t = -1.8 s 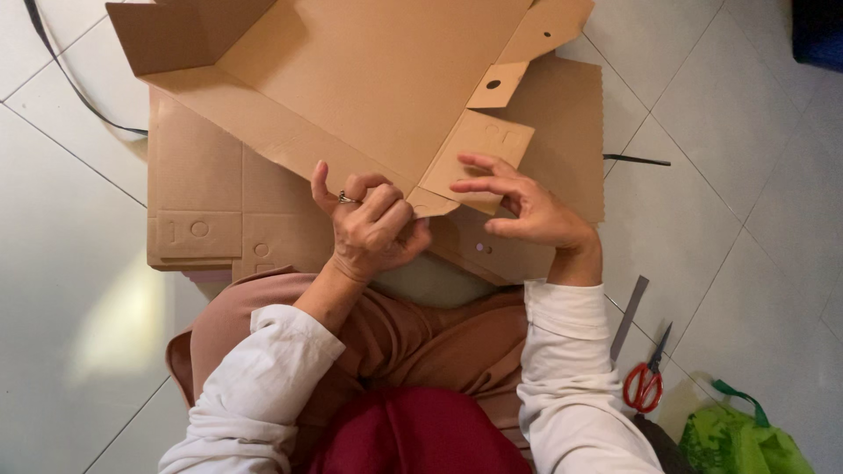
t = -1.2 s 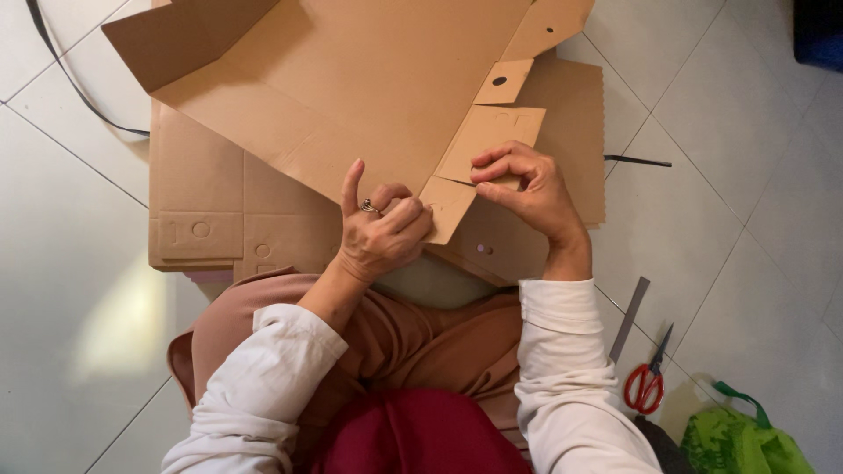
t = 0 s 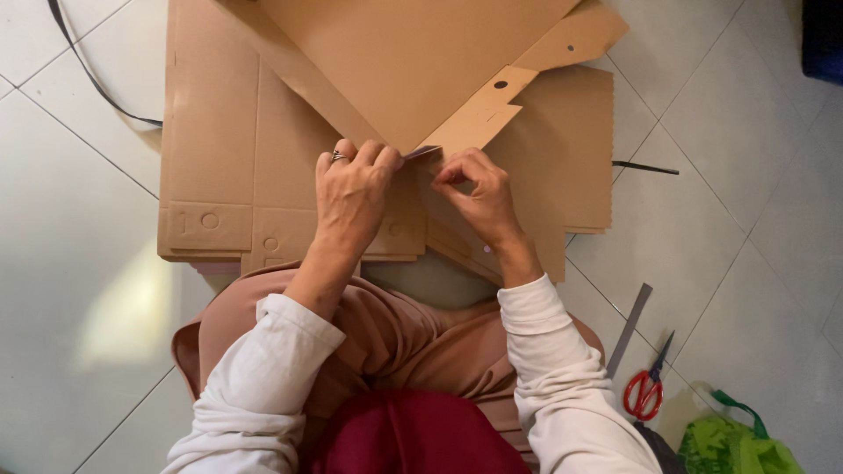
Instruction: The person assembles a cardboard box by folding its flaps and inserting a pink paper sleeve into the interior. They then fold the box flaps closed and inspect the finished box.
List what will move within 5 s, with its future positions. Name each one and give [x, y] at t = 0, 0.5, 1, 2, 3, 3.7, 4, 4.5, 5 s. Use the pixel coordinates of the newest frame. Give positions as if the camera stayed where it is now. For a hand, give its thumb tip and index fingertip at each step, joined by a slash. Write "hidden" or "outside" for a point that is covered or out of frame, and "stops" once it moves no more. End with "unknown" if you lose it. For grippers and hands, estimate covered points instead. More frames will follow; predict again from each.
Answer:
pink and brown cardboard box: [408, 59] [425, 64] [470, 71] [499, 80] [502, 81] [505, 84] [505, 85] [506, 82] [507, 76]
left hand: [389, 166]/[392, 160] [409, 139]/[398, 148] [435, 170]/[422, 177] [411, 203]/[409, 192] [417, 211]/[417, 212] [421, 205]/[418, 200] [419, 207]/[418, 201] [415, 198]/[416, 187] [424, 189]/[426, 184]
right hand: [434, 183]/[441, 179] [468, 173]/[465, 157] [451, 181]/[452, 172] [429, 180]/[427, 183] [421, 178]/[417, 171] [439, 186]/[440, 185] [436, 187]/[439, 185] [440, 181]/[456, 173] [453, 179]/[437, 192]

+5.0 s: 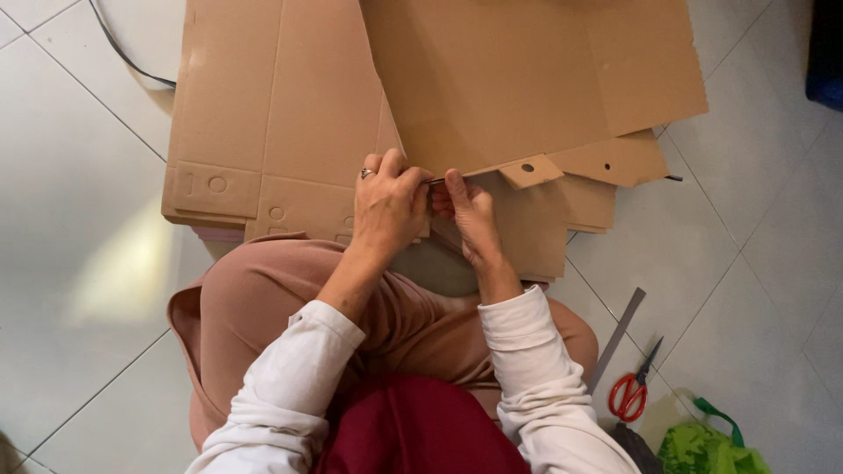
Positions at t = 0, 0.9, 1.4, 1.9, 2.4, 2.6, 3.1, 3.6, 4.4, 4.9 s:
pink and brown cardboard box: [516, 76] [514, 83] [515, 86] [513, 90] [511, 89] [509, 88] [507, 88] [504, 87] [492, 85] [475, 82]
left hand: [425, 182]/[427, 178] [438, 174]/[429, 177] [451, 172]/[439, 179] [448, 173]/[441, 175] [457, 167]/[442, 169] [437, 172]/[436, 171] [440, 169]/[437, 164] [440, 170]/[436, 165] [436, 166]/[436, 171] [428, 164]/[430, 168]
right hand: [454, 175]/[437, 188] [452, 187]/[447, 195] [463, 193]/[458, 200] [457, 197]/[456, 201] [454, 195]/[450, 194] [452, 190]/[449, 194] [449, 189]/[448, 192] [446, 190]/[443, 190] [439, 185]/[438, 187] [433, 182]/[432, 187]

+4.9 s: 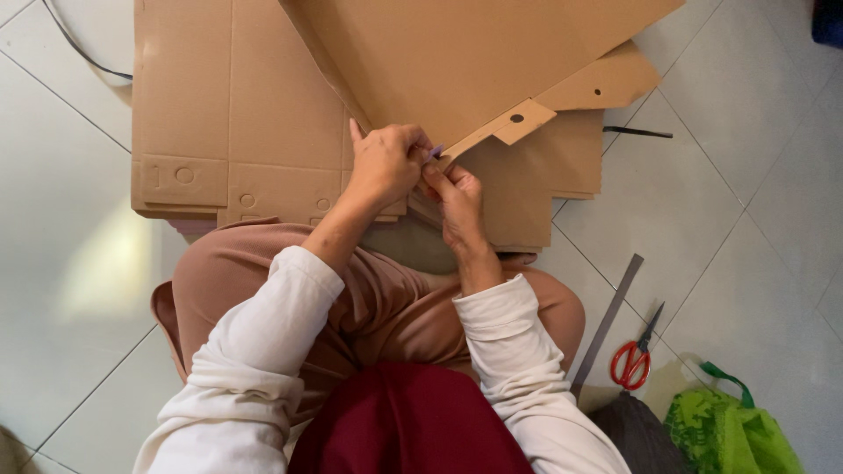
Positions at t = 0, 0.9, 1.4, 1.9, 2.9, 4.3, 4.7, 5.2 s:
pink and brown cardboard box: [464, 58] [461, 55] [468, 53] [469, 57] [473, 60] [482, 69] [502, 67] [499, 67]
left hand: [422, 148]/[425, 151] [428, 179]/[434, 149] [425, 179]/[437, 163] [436, 182]/[426, 181] [406, 175]/[408, 170] [412, 180]/[416, 178] [401, 166]/[404, 161] [403, 169]/[410, 165]
right hand: [429, 166]/[428, 171] [424, 161]/[426, 171] [437, 163]/[433, 161] [440, 174]/[441, 173] [437, 175]/[430, 163] [459, 159]/[458, 159] [437, 152]/[436, 161] [475, 169]/[478, 171]

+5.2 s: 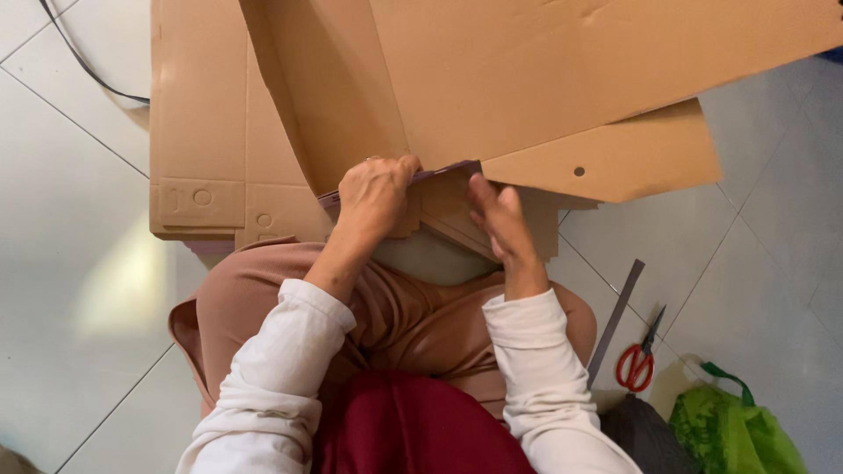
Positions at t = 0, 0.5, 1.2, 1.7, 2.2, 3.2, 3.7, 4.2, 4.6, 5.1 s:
pink and brown cardboard box: [494, 76] [452, 76] [421, 70] [421, 61] [426, 58] [433, 46] [451, 52] [470, 54] [474, 56] [477, 61]
left hand: [401, 178]/[408, 173] [412, 172]/[422, 152] [407, 152]/[402, 149] [405, 145]/[395, 149] [412, 147]/[412, 146] [422, 153]/[419, 145] [430, 150]/[426, 151] [430, 154]/[425, 151] [435, 152]/[429, 147] [431, 157]/[426, 153]
right hand: [472, 177]/[474, 177] [442, 160]/[447, 149] [410, 166]/[402, 165] [404, 159]/[398, 156] [454, 178]/[459, 146] [425, 164]/[438, 166] [421, 163]/[419, 163] [434, 171]/[431, 169] [443, 178]/[439, 177] [438, 190]/[439, 187]

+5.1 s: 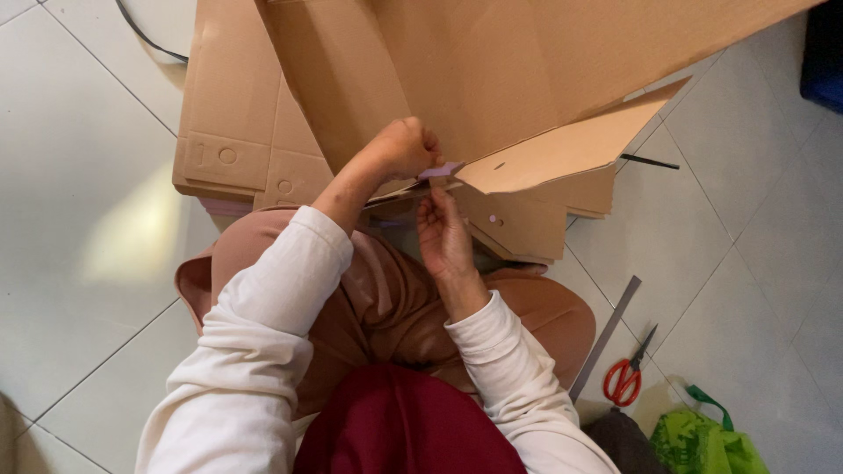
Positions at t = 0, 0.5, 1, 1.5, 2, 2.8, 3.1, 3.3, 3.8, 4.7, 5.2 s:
pink and brown cardboard box: [494, 72] [472, 81] [474, 84] [471, 88] [473, 90] [471, 89] [463, 85] [466, 86] [464, 81] [464, 78] [472, 77]
left hand: [438, 160]/[434, 156] [428, 173]/[432, 175] [423, 171]/[427, 169] [423, 173]/[427, 171] [426, 176]/[430, 177] [426, 179]/[441, 170] [423, 182]/[439, 170] [428, 181]/[434, 174] [421, 176]/[430, 170] [428, 176]/[430, 171] [431, 198]/[426, 191]
right hand: [441, 194]/[442, 191] [436, 205]/[441, 202] [441, 193]/[439, 191] [440, 196]/[446, 197] [441, 202]/[451, 199] [439, 195]/[445, 190] [436, 192]/[444, 190] [435, 192]/[440, 195] [441, 208]/[438, 184] [450, 191]/[447, 184] [448, 184]/[446, 168]

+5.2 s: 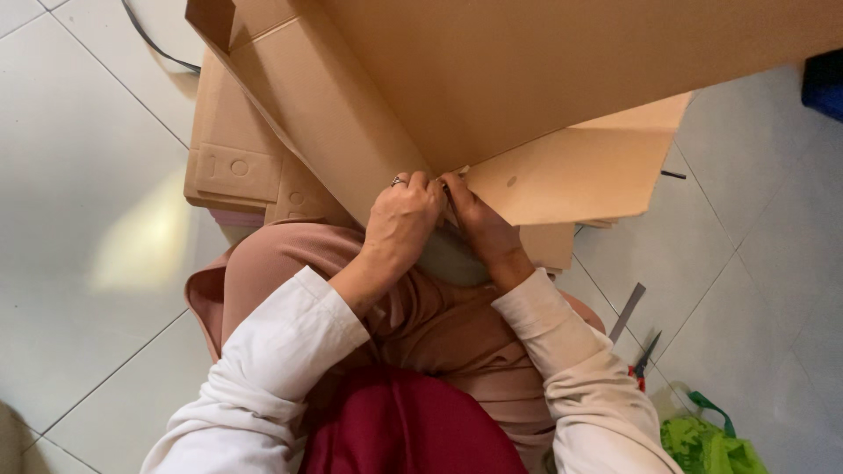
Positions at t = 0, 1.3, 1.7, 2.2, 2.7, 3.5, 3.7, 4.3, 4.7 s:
pink and brown cardboard box: [474, 82] [472, 70] [496, 60] [525, 75] [497, 71] [488, 140] [487, 146] [505, 151] [498, 141]
left hand: [432, 201]/[428, 195] [421, 186]/[422, 177] [452, 166]/[456, 126] [319, 144]/[254, 127] [339, 141]/[331, 143] [377, 195]/[405, 180] [405, 233]/[451, 176] [456, 183]/[459, 155] [466, 185]/[469, 178]
right hand: [449, 188]/[449, 172] [433, 201]/[439, 149] [485, 176]/[496, 139] [539, 174]/[551, 124] [529, 152]/[540, 135] [513, 234]/[515, 220] [514, 254]/[514, 234] [509, 305]/[524, 227] [510, 259]/[534, 182]

